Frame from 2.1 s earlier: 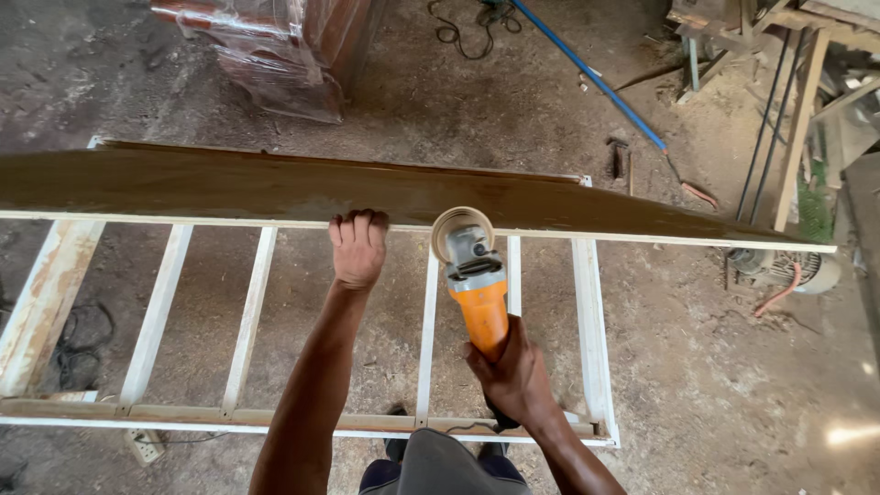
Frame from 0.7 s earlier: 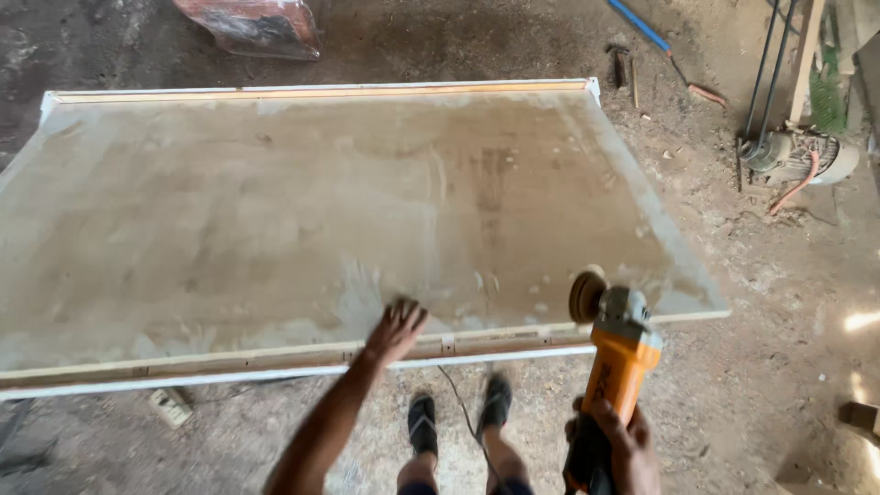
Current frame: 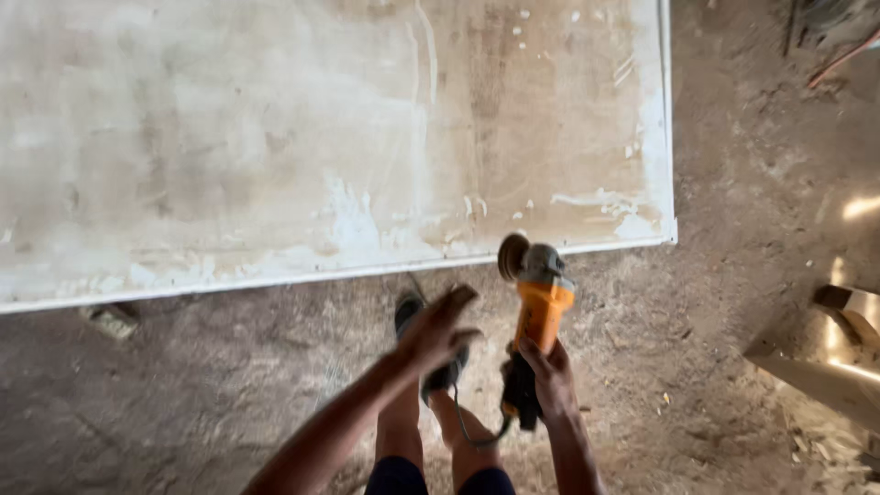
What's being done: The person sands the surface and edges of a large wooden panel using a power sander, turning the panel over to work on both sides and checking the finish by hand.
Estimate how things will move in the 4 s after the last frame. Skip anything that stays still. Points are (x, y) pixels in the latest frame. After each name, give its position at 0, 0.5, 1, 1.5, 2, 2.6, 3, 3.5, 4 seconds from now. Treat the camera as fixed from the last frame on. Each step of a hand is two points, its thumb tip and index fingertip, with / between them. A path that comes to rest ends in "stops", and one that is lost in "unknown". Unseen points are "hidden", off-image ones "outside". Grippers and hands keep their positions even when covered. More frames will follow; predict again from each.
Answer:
orange angle grinder with sanding disc: (539, 316) (505, 329) (416, 336) (273, 358) (242, 366) (235, 358) (215, 344) (302, 322) (337, 326)
left hand: (479, 335)/(475, 294) (508, 441)/(500, 390) (421, 404)/(437, 382) (292, 406)/(287, 387) (267, 399)/(258, 390) (256, 395)/(244, 383) (237, 379)/(228, 377) (303, 374)/(292, 357) (205, 314)/(208, 287)
right hand: (525, 339)/(521, 338) (493, 353)/(493, 351) (410, 373)/(409, 363) (338, 309)/(337, 316) (335, 291)/(333, 307) (340, 285)/(335, 306) (344, 295)/(347, 303) (271, 357)/(286, 348) (320, 356)/(327, 352)

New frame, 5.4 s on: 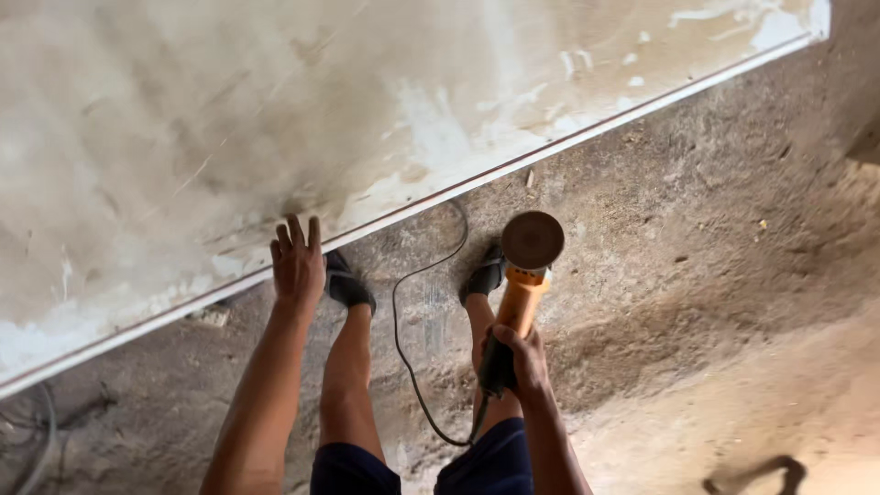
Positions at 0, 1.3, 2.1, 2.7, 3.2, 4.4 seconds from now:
orange angle grinder with sanding disc: (518, 302) (572, 266) (608, 248) (662, 210) (648, 207) (678, 183)
left hand: (314, 248)/(310, 215) (478, 155)/(496, 134) (498, 142)/(526, 102) (498, 120)/(530, 81) (568, 216)/(544, 222) (640, 265)/(620, 234)
right hand: (500, 330)/(494, 327) (559, 275)/(546, 277) (599, 250)/(583, 254) (654, 221)/(631, 225) (638, 212)/(614, 214) (662, 201)/(645, 199)

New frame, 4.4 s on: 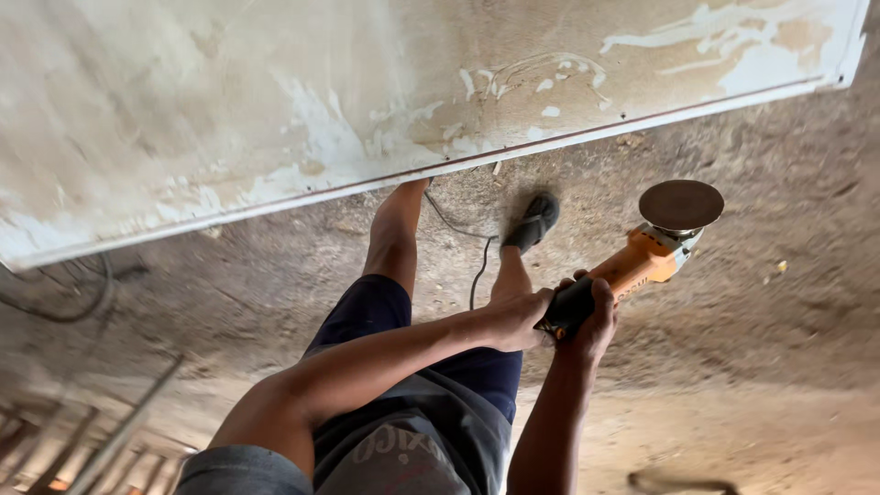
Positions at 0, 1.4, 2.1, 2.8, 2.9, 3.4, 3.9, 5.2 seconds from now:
orange angle grinder with sanding disc: (630, 267) (481, 228) (474, 244) (425, 261) (415, 264) (417, 282) (498, 303) (630, 304)
right hand: (601, 283)/(595, 270) (465, 263)/(475, 236) (459, 285)/(467, 255) (412, 301)/(423, 278) (400, 301)/(413, 276) (391, 315)/(404, 297) (470, 335)/(477, 319) (600, 326)/(594, 314)

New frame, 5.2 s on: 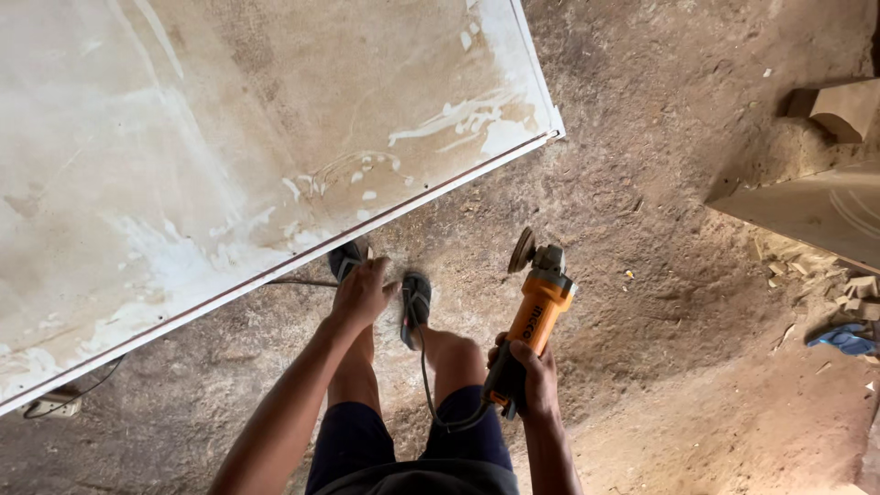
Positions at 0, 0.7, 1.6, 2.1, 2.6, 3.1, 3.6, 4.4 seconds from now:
orange angle grinder with sanding disc: (536, 316) (637, 249) (665, 237) (659, 229) (663, 225) (665, 232) (663, 239) (616, 214)
large plywood panel: (124, 138) (124, 138) (240, 90) (220, 112) (157, 128) (94, 161) (125, 116) (111, 119)
left hand: (402, 287)/(391, 266) (508, 151)/(522, 133) (540, 170)/(524, 164) (518, 152)/(510, 152) (539, 148)/(528, 133) (515, 128)/(522, 113) (523, 125)/(521, 123) (574, 311)/(564, 291)
right hand: (517, 345)/(511, 336) (614, 268)/(607, 264) (645, 256)/(637, 249) (645, 248)/(637, 242) (647, 244)/(639, 237) (649, 248)/(640, 241) (647, 257)/(640, 248) (598, 234)/(585, 223)

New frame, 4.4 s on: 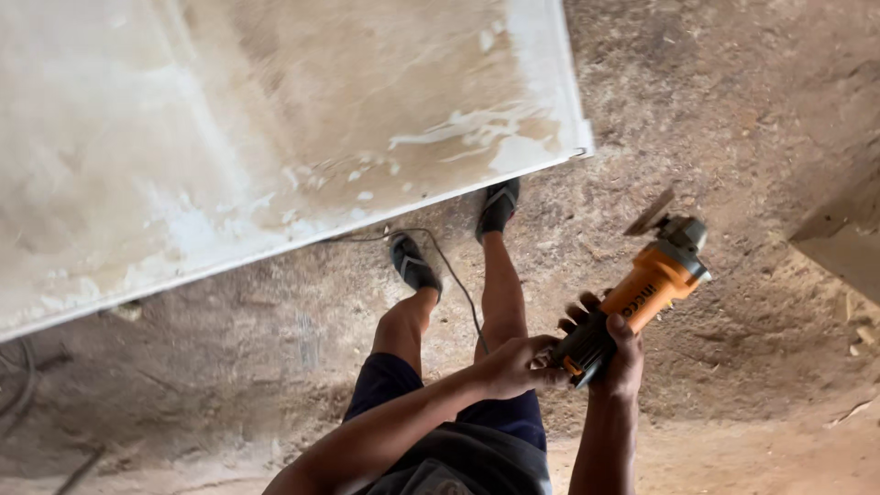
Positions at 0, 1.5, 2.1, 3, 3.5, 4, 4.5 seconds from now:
orange angle grinder with sanding disc: (642, 293) (623, 263) (614, 282) (676, 335) (655, 136) outside outside
large plywood panel: (151, 110) (128, 102) (55, 86) (149, 8) outside outside outside
left hand: (565, 379)/(567, 349) (312, 216)/(341, 212) (466, 203)/(455, 157) (410, 204)/(430, 183) outside outside outside
right hand: (610, 316)/(605, 293) (586, 283)/(593, 272) (579, 291)/(574, 284) (635, 332)/(638, 326) (586, 163)/(621, 137) (146, 14)/outside (75, 12)/outside

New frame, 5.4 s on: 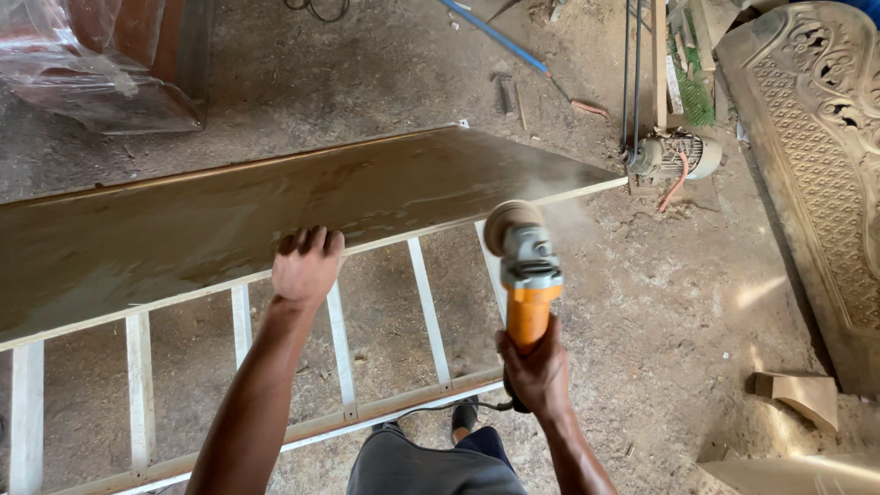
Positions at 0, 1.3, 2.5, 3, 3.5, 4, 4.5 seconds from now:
orange angle grinder with sanding disc: (528, 305) (563, 248) (441, 285) (484, 260) (630, 246) (586, 316) (409, 258)
large plywood panel: (261, 220) (271, 201) (241, 197) (259, 189) (248, 193) (240, 176) (192, 168)
left hand: (330, 239)/(326, 242) (288, 222)/(281, 236) (338, 205)/(331, 205) (296, 207)/(291, 222) (275, 221)/(262, 234) (201, 185)/(158, 172) (168, 196)/(125, 203)
right hand: (500, 332)/(524, 317) (534, 272)/(560, 263) (427, 325)/(457, 286) (464, 294)/(491, 269) (590, 275)/(612, 262) (556, 340)/(572, 327) (392, 297)/(423, 263)

